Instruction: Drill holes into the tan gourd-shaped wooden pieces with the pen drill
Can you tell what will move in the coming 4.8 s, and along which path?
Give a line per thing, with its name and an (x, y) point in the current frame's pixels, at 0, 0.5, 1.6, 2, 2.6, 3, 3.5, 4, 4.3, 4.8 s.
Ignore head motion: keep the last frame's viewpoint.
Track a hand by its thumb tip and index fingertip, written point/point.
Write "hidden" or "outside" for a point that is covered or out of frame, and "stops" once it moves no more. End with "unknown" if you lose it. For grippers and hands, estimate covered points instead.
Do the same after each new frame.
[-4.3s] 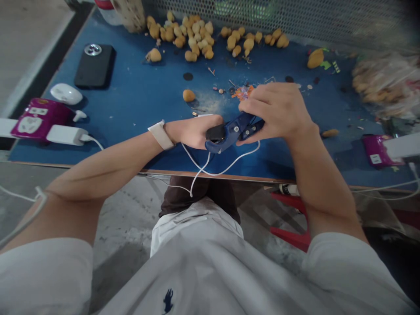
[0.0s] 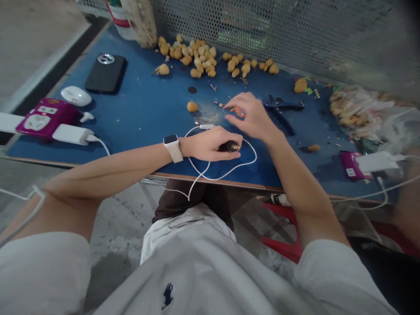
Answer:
black pen drill with brass chuck: (228, 146) (227, 148) (225, 126) (225, 125) (226, 129) (223, 127) stops
left hand: (240, 157)/(229, 154) (240, 159)/(228, 155) (235, 128)/(230, 131) (236, 128)/(231, 131) (242, 116)/(229, 131) (247, 125)/(230, 132) stops
right hand: (223, 117)/(223, 112) (193, 123)/(194, 129) (234, 124)/(234, 120) (228, 127)/(234, 117) (226, 125)/(234, 117) (233, 127)/(239, 127) (228, 126)/(239, 127) (229, 126)/(233, 124) (229, 128)/(238, 123) (227, 127)/(239, 128)

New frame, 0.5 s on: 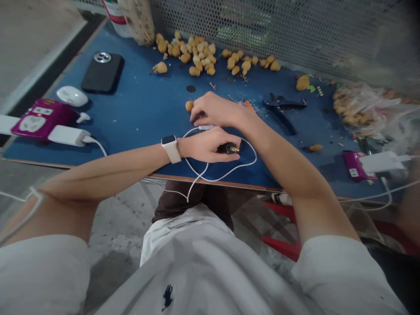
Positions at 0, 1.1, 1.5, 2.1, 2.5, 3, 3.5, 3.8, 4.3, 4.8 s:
black pen drill with brass chuck: (226, 149) (225, 126) (224, 125) (225, 129) (222, 127) stops
left hand: (240, 160)/(227, 156) (235, 128)/(230, 130) (236, 127)/(230, 131) (241, 115)/(228, 131) (247, 124)/(229, 132) (247, 129)/(230, 133) (247, 127)/(230, 133) (246, 125)/(230, 132) (247, 127)/(229, 133) (245, 129)/(229, 134)
right hand: (192, 122)/(194, 128) (233, 124)/(234, 120) (227, 127)/(234, 116) (226, 124)/(233, 116) (232, 127)/(239, 126) (227, 126)/(239, 127) (229, 126)/(233, 124) (228, 127)/(237, 122) (227, 127)/(239, 127) (226, 134)/(232, 126)

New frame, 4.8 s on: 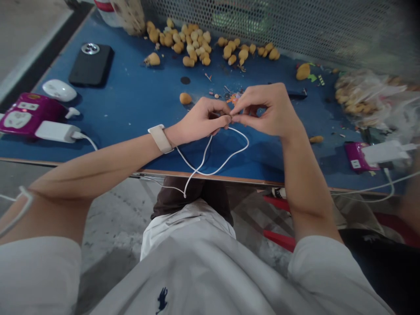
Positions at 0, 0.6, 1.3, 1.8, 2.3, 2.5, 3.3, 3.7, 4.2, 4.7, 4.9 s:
black pen drill with brass chuck: (216, 118) (216, 119) (216, 118) (216, 118) (216, 118) (215, 117) (214, 114) (214, 116) (212, 112) (209, 107) (210, 104)
left hand: (241, 120)/(225, 127) (244, 123)/(223, 126) (245, 122)/(223, 126) (243, 125)/(225, 127) (241, 125)/(224, 127) (241, 125)/(224, 128) (238, 122)/(222, 125) (239, 111)/(222, 117) (240, 114)/(221, 117) (233, 108)/(218, 109) (230, 92)/(215, 96)
right hand: (222, 126)/(228, 118) (226, 124)/(225, 113) (228, 127)/(223, 111) (227, 122)/(232, 122) (225, 119)/(235, 122) (225, 121)/(232, 120) (228, 120)/(227, 116) (229, 115)/(223, 114) (227, 114)/(224, 111) (224, 108)/(221, 106) (227, 90)/(213, 92)

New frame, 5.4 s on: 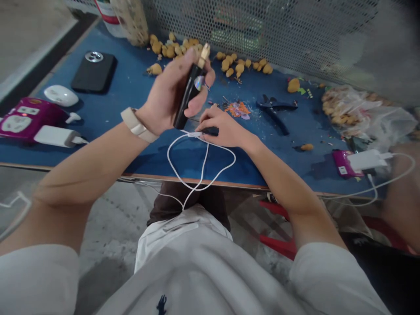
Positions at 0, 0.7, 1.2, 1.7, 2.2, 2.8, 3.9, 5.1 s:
black pen drill with brass chuck: (192, 88) (194, 95) (195, 100) (194, 104) (195, 103) (192, 99) (197, 95) (210, 112)
thin metal drill bit: hidden hidden hidden hidden hidden (219, 90) (225, 100) (227, 84)
left hand: (211, 44)/(202, 75) (209, 66)/(197, 83) (211, 70)/(202, 84) (211, 76)/(200, 86) (210, 77)/(200, 89) (212, 85)/(205, 89) (229, 115)/(216, 103) (218, 95)/(218, 115)
right hand: (195, 137)/(194, 135) (190, 119)/(184, 116) (198, 120)/(192, 123) (211, 104)/(210, 104) (221, 85)/(211, 91) (224, 97)/(217, 88) (213, 101)/(231, 90) (220, 82)/(220, 74)

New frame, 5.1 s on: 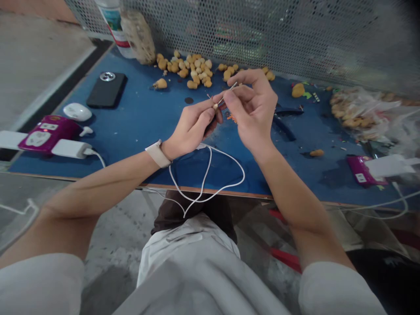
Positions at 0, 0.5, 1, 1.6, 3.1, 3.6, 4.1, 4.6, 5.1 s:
black pen drill with brass chuck: (211, 121) (212, 120) (209, 120) (210, 118) (237, 114) (238, 115) (229, 126) stops
tan gourd-shaped wooden piece: hidden hidden hidden hidden (189, 116) (189, 116) (200, 118) stops
thin metal drill bit: (227, 94) (226, 95) (220, 108) (218, 111) (221, 99) (224, 101) (214, 121) stops
left hand: (217, 105)/(219, 123) (222, 108)/(218, 127) (223, 122)/(212, 118) (217, 126)/(218, 109) (203, 145)/(204, 150) (190, 122)/(190, 116) (204, 128)/(200, 116) stops
right hand: (219, 93)/(220, 84) (224, 102)/(219, 90) (211, 96)/(220, 102) (210, 96)/(221, 110) (225, 114)/(224, 116) (228, 112)/(225, 117) (218, 127)/(220, 123) (215, 127)/(218, 124) (213, 127)/(218, 125)

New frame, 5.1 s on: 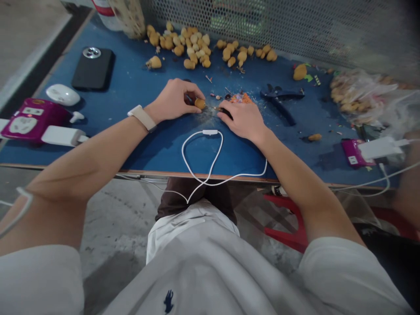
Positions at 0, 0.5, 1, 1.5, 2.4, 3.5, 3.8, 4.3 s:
left hand: (205, 114)/(199, 101) (208, 112)/(202, 101) (205, 112)/(203, 102) (206, 112)/(204, 102) (208, 114)/(205, 103) (210, 113)/(204, 102) (208, 114)/(204, 102) (208, 106)/(204, 97)

